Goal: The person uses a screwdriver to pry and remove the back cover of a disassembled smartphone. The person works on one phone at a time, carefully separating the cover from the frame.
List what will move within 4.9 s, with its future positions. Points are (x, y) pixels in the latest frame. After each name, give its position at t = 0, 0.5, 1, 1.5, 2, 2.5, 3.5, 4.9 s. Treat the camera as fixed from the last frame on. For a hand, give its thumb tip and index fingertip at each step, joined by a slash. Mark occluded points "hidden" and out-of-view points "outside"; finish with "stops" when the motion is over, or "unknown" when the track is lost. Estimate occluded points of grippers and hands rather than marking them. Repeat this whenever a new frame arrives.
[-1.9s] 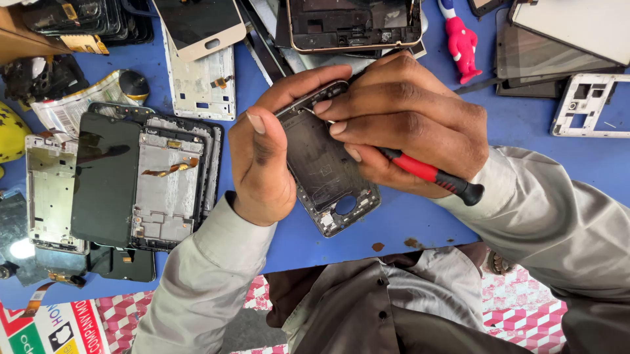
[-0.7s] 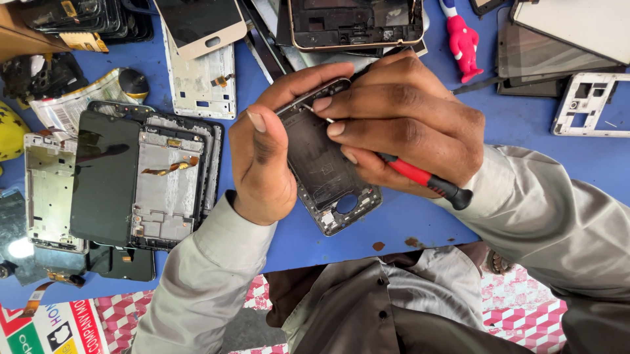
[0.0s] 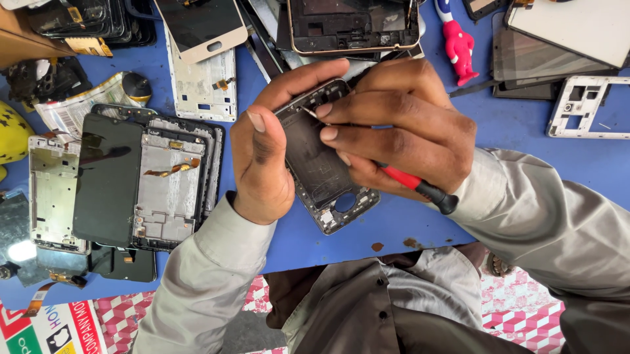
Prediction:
red and black screwdriver: (381, 164) (381, 163) (386, 163) (386, 163) (387, 166) (386, 166) (384, 165) (395, 164)
right hand: (342, 139)/(334, 136) (339, 143)/(336, 134) (344, 142)/(340, 132) (345, 147)/(337, 133) (344, 144)/(337, 139) (340, 148)/(338, 139) (344, 141)/(338, 133) (350, 150)/(358, 124)

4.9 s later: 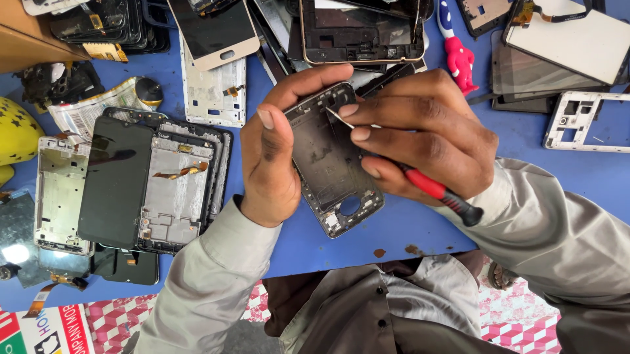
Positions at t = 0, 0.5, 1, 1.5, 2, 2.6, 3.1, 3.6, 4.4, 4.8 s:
dark gray phone back cover: (332, 159) (320, 151) (272, 131) (272, 143) (331, 162) (365, 153) (350, 149) (354, 152) (359, 154) (360, 157)
red and black screwdriver: (403, 168) (452, 118) (486, 126) (451, 138) (441, 138) (407, 178) (394, 173) (400, 171) (407, 169) (407, 169)
left hand: (258, 118)/(338, 83) (234, 105)/(312, 68) (149, 114)/(244, 58) (148, 132)/(240, 69) (228, 140)/(330, 64) (321, 114)/(382, 67) (307, 112)/(370, 66) (303, 113)/(364, 78) (308, 113)/(367, 80) (308, 106)/(369, 83)
right hand: (359, 155)/(368, 130) (471, 129)/(414, 72) (507, 98)/(413, 103) (416, 102)/(408, 105) (407, 97)/(434, 75) (367, 160)/(371, 144) (357, 151)/(362, 143) (363, 140)/(368, 137) (364, 138)/(367, 133) (368, 143)/(366, 136)

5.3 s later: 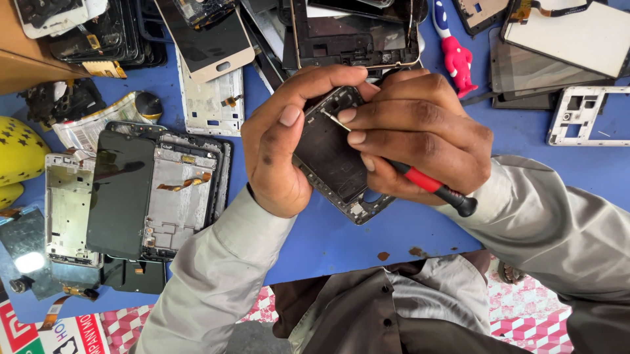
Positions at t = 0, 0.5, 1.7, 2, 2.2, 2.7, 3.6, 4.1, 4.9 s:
right hand: (361, 143)/(360, 135) (356, 145)/(351, 139) (346, 149)/(346, 150) (355, 146)/(351, 141) (354, 150)/(349, 142) (353, 145)/(353, 141) (354, 150)/(349, 135) (355, 150)/(349, 139) (360, 144)/(355, 141)

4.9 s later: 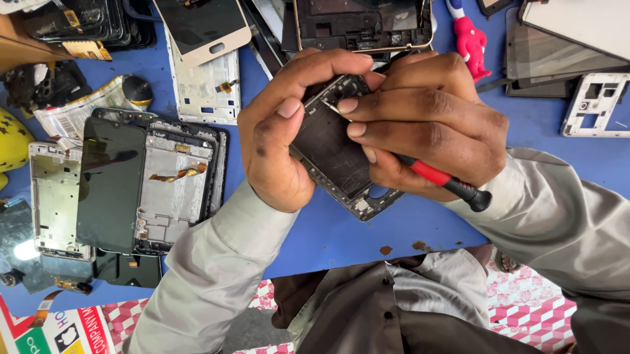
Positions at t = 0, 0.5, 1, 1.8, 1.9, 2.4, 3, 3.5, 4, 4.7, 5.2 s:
right hand: (365, 134)/(360, 131) (360, 136)/(358, 125) (358, 138)/(355, 134) (358, 132)/(358, 128) (354, 138)/(353, 128) (356, 137)/(356, 131) (355, 143)/(352, 132) (355, 140)/(348, 131) (352, 140)/(342, 133) stops

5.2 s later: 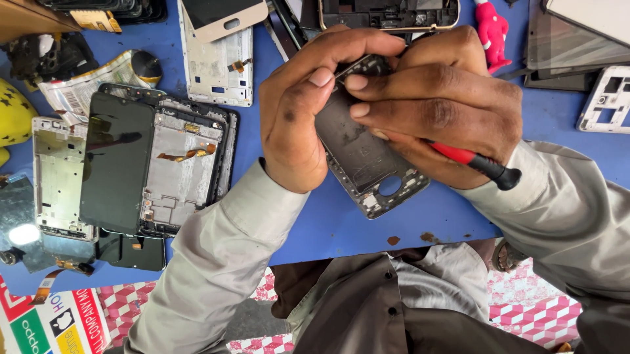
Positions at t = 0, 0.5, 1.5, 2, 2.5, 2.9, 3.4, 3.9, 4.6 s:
dark gray phone back cover: (368, 138) (360, 138) (353, 138) (362, 155) (365, 167) (367, 166) (364, 155) stops
red and black screwdriver: (427, 143) (435, 132) (443, 120) (457, 130) (461, 136) (454, 137) (484, 139) (476, 149) (480, 150)
left hand: (320, 71)/(380, 57) (318, 57)/(382, 51) (312, 70)/(383, 59) (330, 92)/(397, 56) (336, 104)/(404, 72) (338, 99)/(408, 71) (327, 88)/(398, 66) (333, 85)/(407, 70) (334, 88)/(405, 75)
right hand: (370, 128)/(364, 113) (367, 156)/(398, 114) (440, 122)/(416, 78) (479, 129)/(416, 72) (492, 128)/(409, 96) (484, 131)/(406, 98) (562, 137)/(426, 103) (537, 154)/(427, 116) (554, 164)/(434, 122)

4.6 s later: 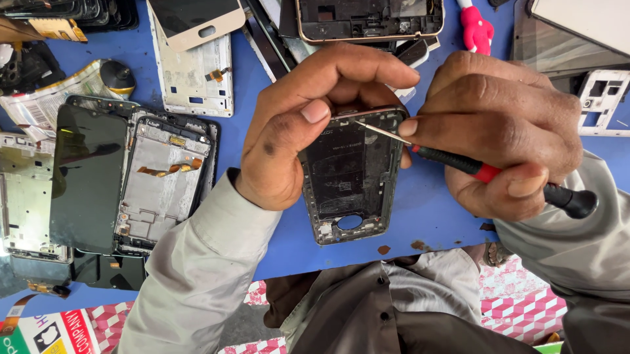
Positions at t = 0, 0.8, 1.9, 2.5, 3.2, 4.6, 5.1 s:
dark gray phone back cover: (350, 175) (353, 176) (357, 187) (357, 193) (356, 185) (363, 188) (364, 189)
red and black screwdriver: (471, 165) (479, 171) (477, 140) (471, 149) (492, 147) stops
left hand: (314, 106)/(391, 84) (316, 107)/(393, 87) (325, 119)/(387, 123) (336, 117)/(386, 131) (333, 109)/(389, 121) (341, 112)/(394, 120) (343, 118)/(392, 123)
right hand: (549, 185)/(423, 133) (519, 184)/(432, 135) (510, 118)/(424, 120) (504, 122)/(417, 131) (530, 128)/(440, 120) (538, 137)/(432, 128) (522, 123)/(423, 124)

